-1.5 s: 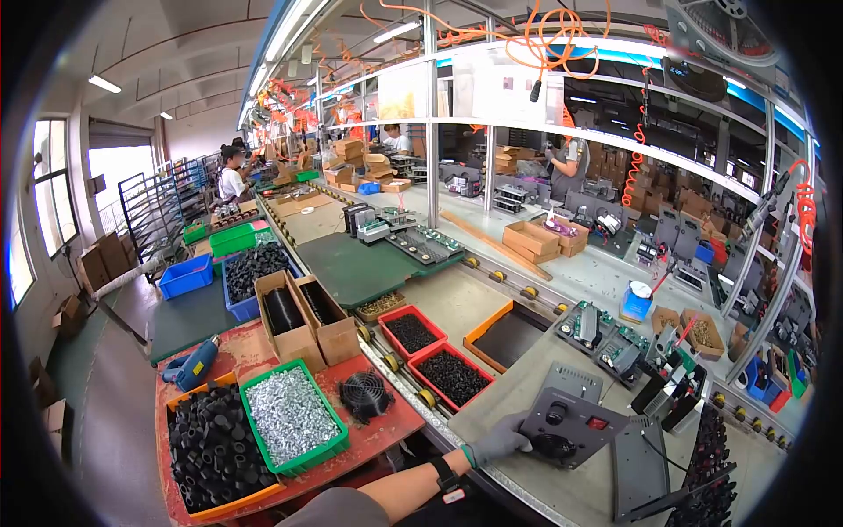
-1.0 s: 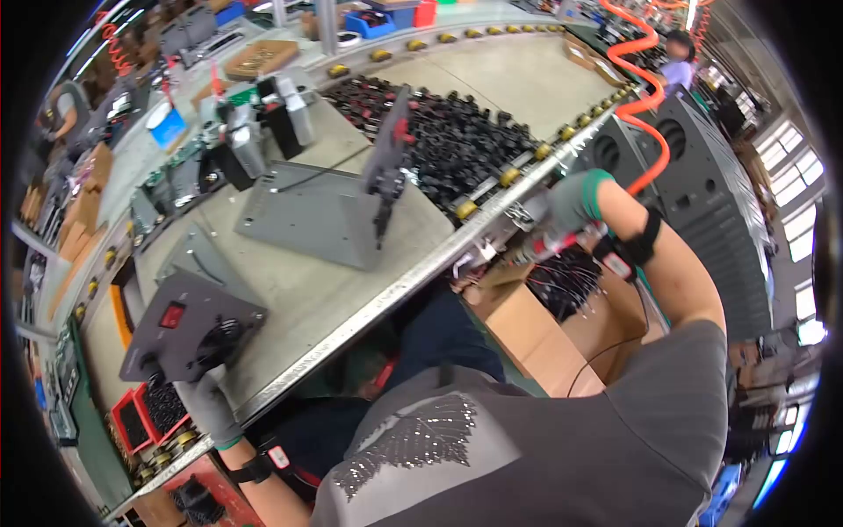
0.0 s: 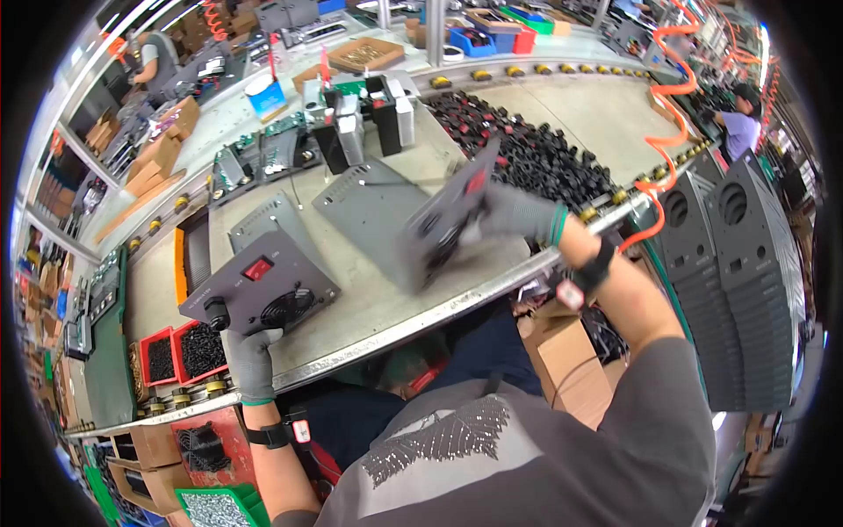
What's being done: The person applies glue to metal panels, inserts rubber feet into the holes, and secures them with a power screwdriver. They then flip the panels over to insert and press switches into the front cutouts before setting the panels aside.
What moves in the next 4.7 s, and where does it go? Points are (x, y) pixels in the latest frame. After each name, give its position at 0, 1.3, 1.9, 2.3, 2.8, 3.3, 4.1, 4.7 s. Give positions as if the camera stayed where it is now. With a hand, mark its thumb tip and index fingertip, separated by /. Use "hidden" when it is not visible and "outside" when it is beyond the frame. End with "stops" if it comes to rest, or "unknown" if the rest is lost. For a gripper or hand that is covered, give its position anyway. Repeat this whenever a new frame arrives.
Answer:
gray metal panel with fan and red switch: (261, 277) (247, 302) (247, 302) (247, 302) (247, 302) (247, 302) (247, 302) hidden
gray metal panel with fan and red switch: (421, 221) (365, 268) stops
left hand: (272, 333)/(257, 302) (269, 346)/(237, 331) (277, 343)/(241, 330) (274, 346)/(239, 331) (273, 347)/(237, 336) (269, 349)/(239, 333) (272, 353)/(257, 337) (297, 403)/(281, 391)
right hand: (466, 237)/(446, 208) (590, 317)/(597, 329) (530, 383)/(531, 383) (528, 383)/(532, 381) (511, 390)/(529, 375) (513, 422)/(516, 398) (521, 363)/(528, 348) (508, 421)/(508, 408)

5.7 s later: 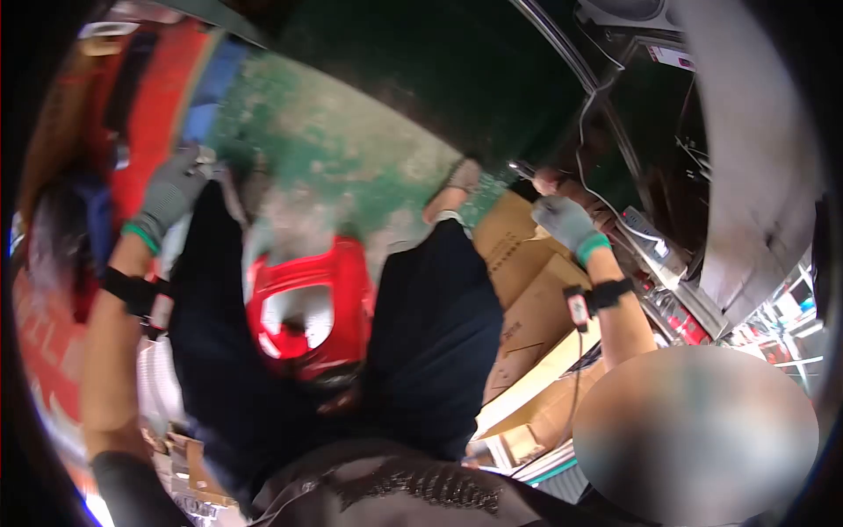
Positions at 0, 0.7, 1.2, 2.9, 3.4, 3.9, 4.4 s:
white glue bottle with red label: hidden hidden hidden (503, 191) (521, 157) outside outside
left hand: (201, 171)/(203, 156) (241, 138)/(236, 121) (208, 156)/(203, 144) (291, 150)/(294, 146) outside unknown
right hand: (538, 221)/(542, 223) (515, 196)/(532, 195) (527, 192)/(538, 192) (511, 189)/(506, 184) (544, 151)/(527, 142) outside outside

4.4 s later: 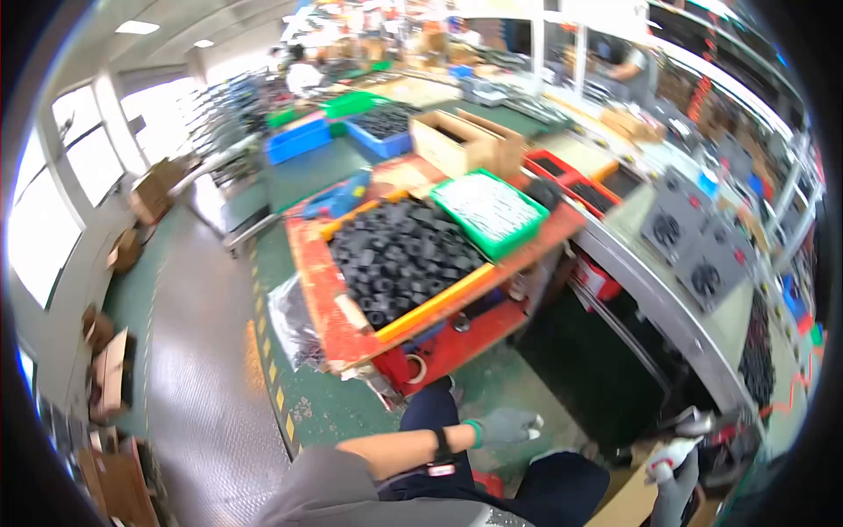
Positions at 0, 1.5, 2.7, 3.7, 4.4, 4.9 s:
white glue bottle with red label: (670, 456) (779, 293) (735, 231) (719, 192) (698, 172) (703, 172)
left hand: (529, 435)/(532, 426) (646, 353)/(644, 350) (648, 270)/(644, 269) (657, 265)/(656, 261) (642, 259)/(642, 251) (639, 263)/(640, 253)
right hand: (666, 458)/(666, 447) (777, 300)/(777, 293) (741, 235)/(733, 228) (727, 196)/(718, 188) (699, 176)/(696, 167) (706, 177)/(703, 170)

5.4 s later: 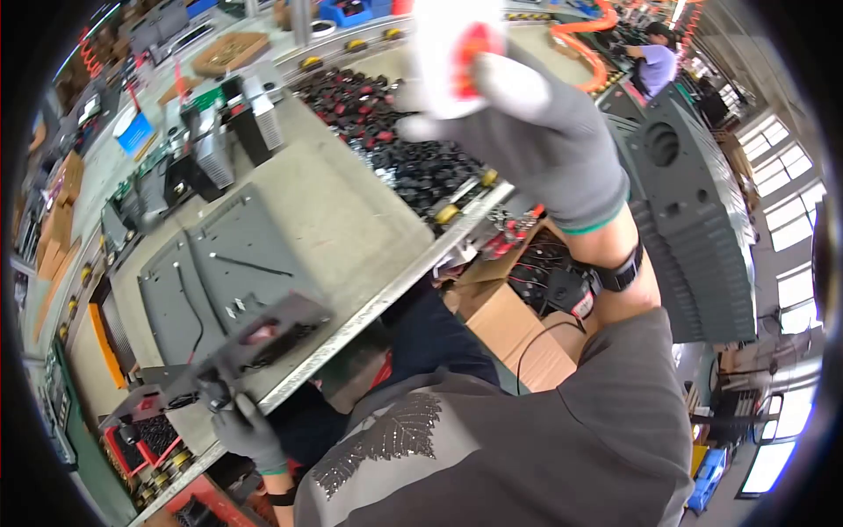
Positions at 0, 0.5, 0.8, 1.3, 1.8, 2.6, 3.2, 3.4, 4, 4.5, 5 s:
white glue bottle with red label: (457, 53) (577, 204) hidden hidden hidden hidden hidden hidden hidden hidden hidden
right hand: (496, 67)/(411, 45) (569, 208)/(573, 194) (525, 197)/(531, 189) (537, 253)/(537, 254) (352, 298)/(338, 277) (343, 287)/(335, 282) stops

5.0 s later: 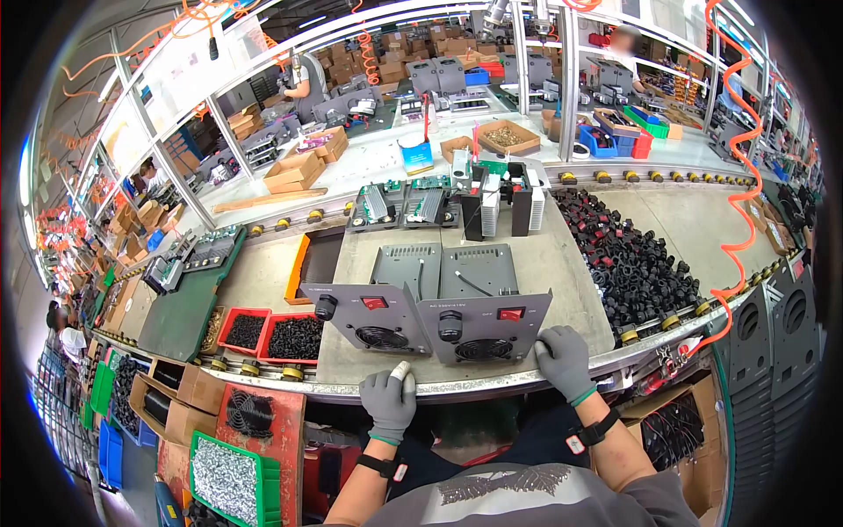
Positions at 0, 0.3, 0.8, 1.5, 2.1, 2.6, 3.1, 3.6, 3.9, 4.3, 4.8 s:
beige work pallet board: (529, 277) (529, 277) (529, 277) (529, 277) (529, 277) (529, 277) (529, 277) (529, 277) (529, 277) (529, 277) (586, 284)
left hand: (409, 377)/(405, 365) (408, 376)/(405, 365) (409, 377)/(405, 365) (409, 377)/(405, 364) (409, 377)/(405, 364) (409, 377)/(405, 365) (409, 377)/(405, 364) (407, 378)/(404, 366) (336, 362)/(319, 353) (335, 350)/(320, 345) (377, 358)/(363, 349)

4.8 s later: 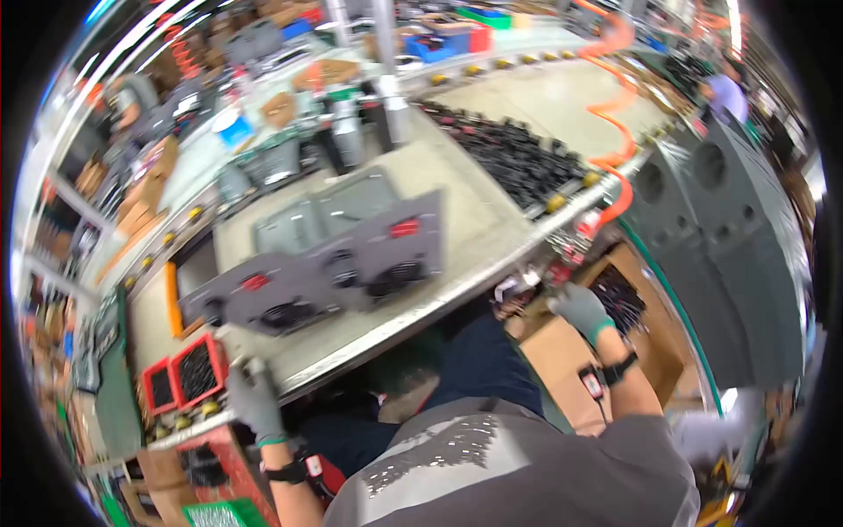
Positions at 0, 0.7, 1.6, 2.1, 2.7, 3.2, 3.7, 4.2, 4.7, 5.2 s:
gray metal panel with fan and red switch: (267, 283) (394, 218) (454, 186) (513, 158) (560, 137) (577, 128) hidden hidden hidden hidden
gray metal panel with fan and red switch: (375, 246) (501, 195) (552, 168) (592, 150) (627, 130) (636, 120) hidden hidden hidden hidden
beige work pallet board: (421, 204) (363, 209) (414, 193) (463, 167) (509, 143) (538, 127) (503, 112) stops
green work pallet board: (112, 375) (112, 375) (112, 375) (112, 375) (112, 375) (112, 375) (112, 375) (104, 381) (110, 370) (125, 358)
left hand: (258, 362)/(244, 359) (321, 335)/(315, 329) (337, 339)/(330, 333) (335, 338)/(328, 335) (335, 338)/(329, 334) (335, 338)/(328, 334) (223, 295)/(216, 284) (127, 357)/(123, 370) (127, 367)/(129, 387) (148, 347)/(155, 370)
right hand: (551, 310)/(561, 298) (367, 348)/(360, 330) (383, 305)/(388, 273) (449, 260)/(451, 236) (512, 214)/(509, 198) (533, 190)/(533, 182) (403, 288)/(393, 261) (379, 271)/(396, 244) (372, 271)/(384, 248) (403, 273)/(407, 246)

